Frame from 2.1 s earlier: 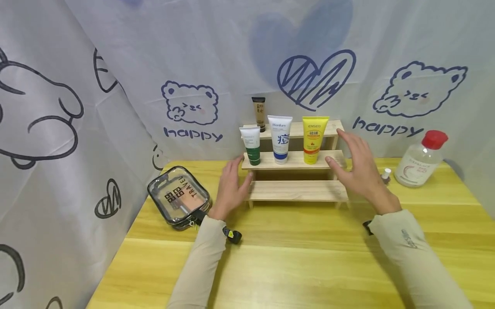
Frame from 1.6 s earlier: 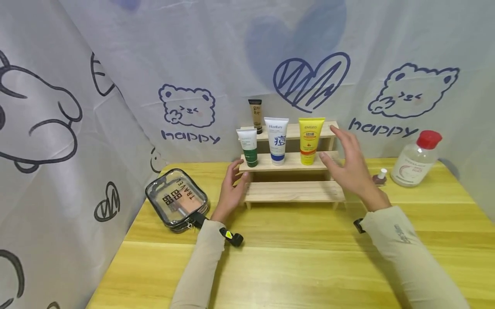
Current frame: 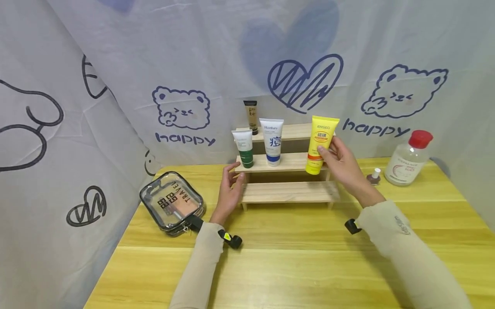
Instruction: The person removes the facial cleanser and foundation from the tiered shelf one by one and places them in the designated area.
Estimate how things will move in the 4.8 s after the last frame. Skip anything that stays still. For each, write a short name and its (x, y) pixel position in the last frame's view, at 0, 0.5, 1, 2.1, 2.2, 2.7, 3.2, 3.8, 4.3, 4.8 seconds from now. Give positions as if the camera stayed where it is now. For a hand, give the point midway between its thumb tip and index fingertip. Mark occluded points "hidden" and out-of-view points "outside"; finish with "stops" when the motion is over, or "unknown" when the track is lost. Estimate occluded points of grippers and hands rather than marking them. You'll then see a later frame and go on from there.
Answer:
yellow cleanser tube: (319, 144) (337, 153) (349, 172) (352, 195) (353, 196) (350, 203) (349, 209) (350, 215) stops
right hand: (314, 140) (330, 149) (341, 165) (347, 186) (348, 187) (345, 194) (343, 200) (344, 200) (343, 199) (343, 188)

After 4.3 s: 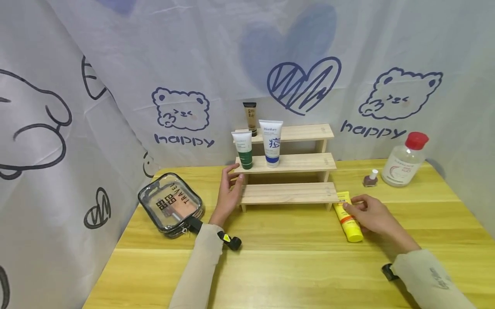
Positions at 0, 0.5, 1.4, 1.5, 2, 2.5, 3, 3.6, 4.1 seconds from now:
right hand: (342, 200) (341, 189) (309, 164) (307, 163) (297, 152) (286, 140) (278, 132) (269, 137) (269, 140)

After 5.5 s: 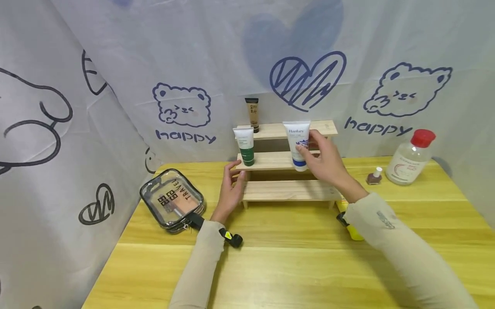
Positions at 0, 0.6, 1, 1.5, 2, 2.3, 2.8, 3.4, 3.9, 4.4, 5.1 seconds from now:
white and blue cleanser tube: (299, 146) (317, 156) (330, 162) (345, 166) (356, 176) (359, 185) (366, 197) (370, 211) (370, 218) (371, 219) (366, 216)
right hand: (294, 141) (311, 148) (322, 155) (337, 157) (348, 164) (350, 172) (359, 181) (363, 196) (364, 199) (370, 200) (366, 197)

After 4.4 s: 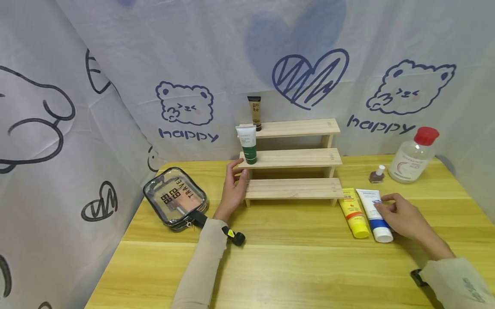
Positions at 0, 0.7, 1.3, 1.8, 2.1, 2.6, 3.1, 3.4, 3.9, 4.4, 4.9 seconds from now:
white and blue cleanser tube: (374, 215) (369, 211) (365, 203) stops
right hand: (373, 198) (369, 195) (369, 182) (350, 167) (335, 158) (312, 150) (291, 143) (281, 144) (264, 145) (255, 141) (251, 144)

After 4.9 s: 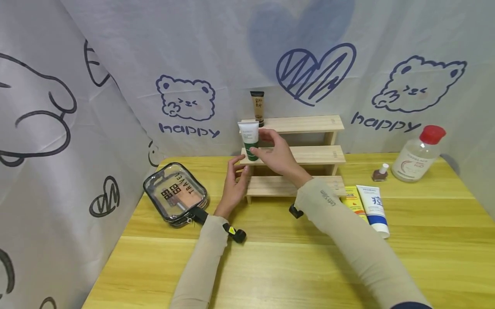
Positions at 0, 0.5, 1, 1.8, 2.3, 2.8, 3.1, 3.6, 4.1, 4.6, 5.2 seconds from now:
white and green cleanser tube: (250, 141) (250, 141) (250, 142) (268, 137) (284, 137) (300, 142) (309, 145) (332, 148) (351, 155) (369, 161) (382, 176)
right hand: (253, 141) (248, 141) (248, 141) (264, 138) (280, 138) (294, 142) (303, 146) (323, 146) (342, 153) (359, 159) (370, 173)

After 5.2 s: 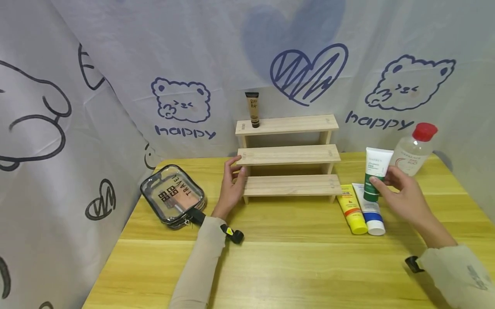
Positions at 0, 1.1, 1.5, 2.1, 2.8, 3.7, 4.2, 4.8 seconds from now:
white and green cleanser tube: (376, 173) (390, 191) (390, 197) (387, 205) (387, 206) (387, 212) stops
right hand: (364, 171) (383, 184) (385, 190) (383, 197) (385, 196) (372, 182) (353, 171) (330, 162)

